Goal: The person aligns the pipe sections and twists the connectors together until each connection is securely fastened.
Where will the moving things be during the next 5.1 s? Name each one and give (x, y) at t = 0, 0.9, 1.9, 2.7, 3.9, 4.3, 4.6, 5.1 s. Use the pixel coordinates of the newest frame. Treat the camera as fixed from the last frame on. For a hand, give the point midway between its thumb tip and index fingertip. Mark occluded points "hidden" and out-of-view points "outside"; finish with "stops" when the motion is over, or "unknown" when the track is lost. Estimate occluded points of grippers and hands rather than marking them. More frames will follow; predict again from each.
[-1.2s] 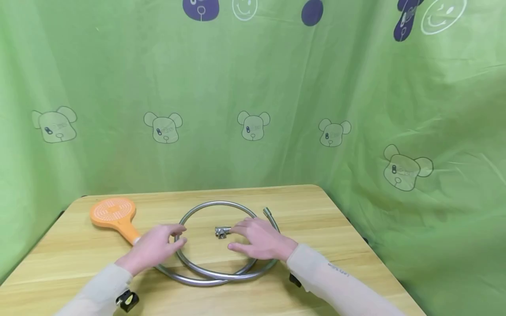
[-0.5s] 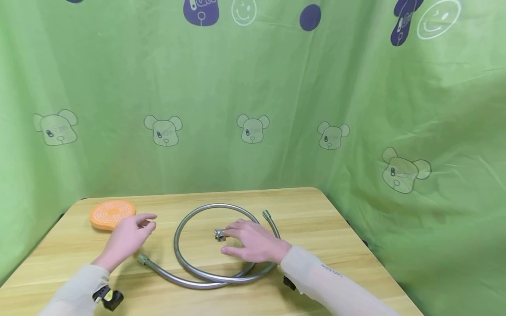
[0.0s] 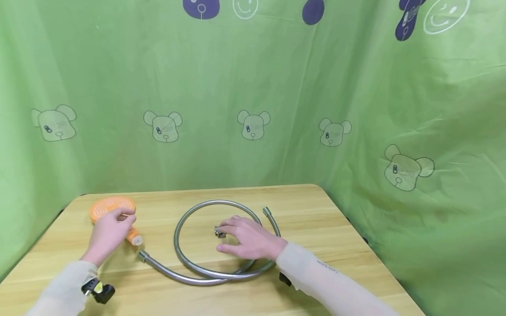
left hand: (150, 212) (130, 221) (134, 216) (136, 214) (141, 217) stops
right hand: (230, 237) (221, 236) (211, 239) (179, 255) (166, 261) (168, 263) (169, 266) (168, 261)

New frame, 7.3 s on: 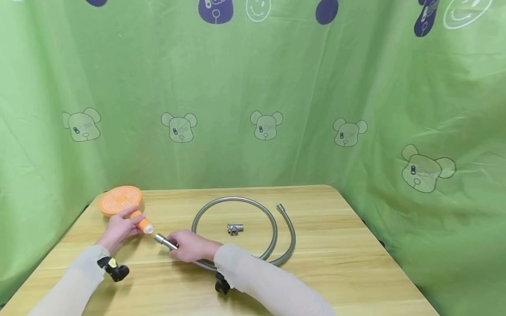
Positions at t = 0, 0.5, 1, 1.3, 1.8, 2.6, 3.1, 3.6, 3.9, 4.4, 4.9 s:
orange shower head: (124, 204) (122, 200) (123, 198) (125, 196) (127, 194) (123, 192) (122, 194) (118, 191) stops
left hand: (156, 210) (156, 207) (158, 205) (160, 204) stops
right hand: (182, 249) (178, 239) (179, 234) (178, 233) (178, 231) (178, 234) (180, 235) (182, 230) (181, 230) (181, 234) (183, 229)

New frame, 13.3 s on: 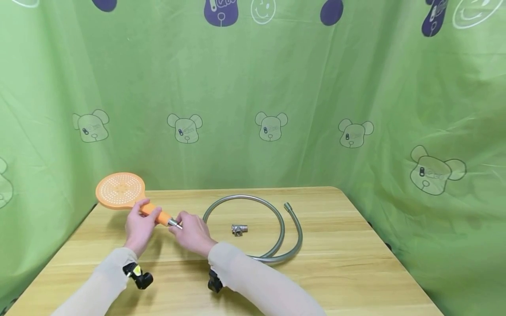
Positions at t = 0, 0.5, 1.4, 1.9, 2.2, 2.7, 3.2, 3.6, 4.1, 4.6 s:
orange shower head: (124, 194) (125, 194) (125, 193) (126, 196) (128, 198) (130, 200) (133, 202) (135, 204) (138, 206) (139, 209)
left hand: (169, 203) (169, 203) (168, 203) (168, 205) (170, 206) (170, 210) (172, 211) (173, 212) (174, 214) (174, 216)
right hand: (186, 226) (186, 226) (187, 226) (186, 229) (186, 230) (187, 231) (193, 227) (197, 224) (204, 223) (208, 223)

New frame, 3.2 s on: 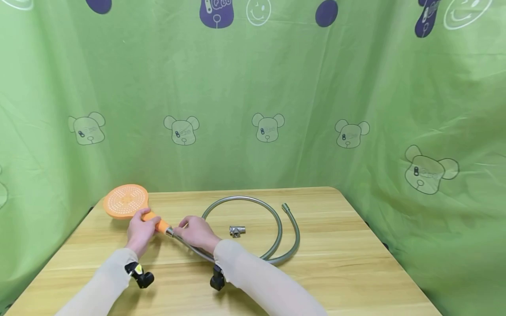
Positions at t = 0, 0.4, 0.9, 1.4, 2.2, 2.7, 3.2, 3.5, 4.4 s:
left hand: (169, 213) (170, 214) (171, 216) (171, 218) (170, 219) (171, 215) (187, 206) (196, 206) (215, 211)
right hand: (190, 229) (194, 225) (201, 224) (205, 224) (209, 224) (214, 222) (224, 219) (228, 216) (250, 212)

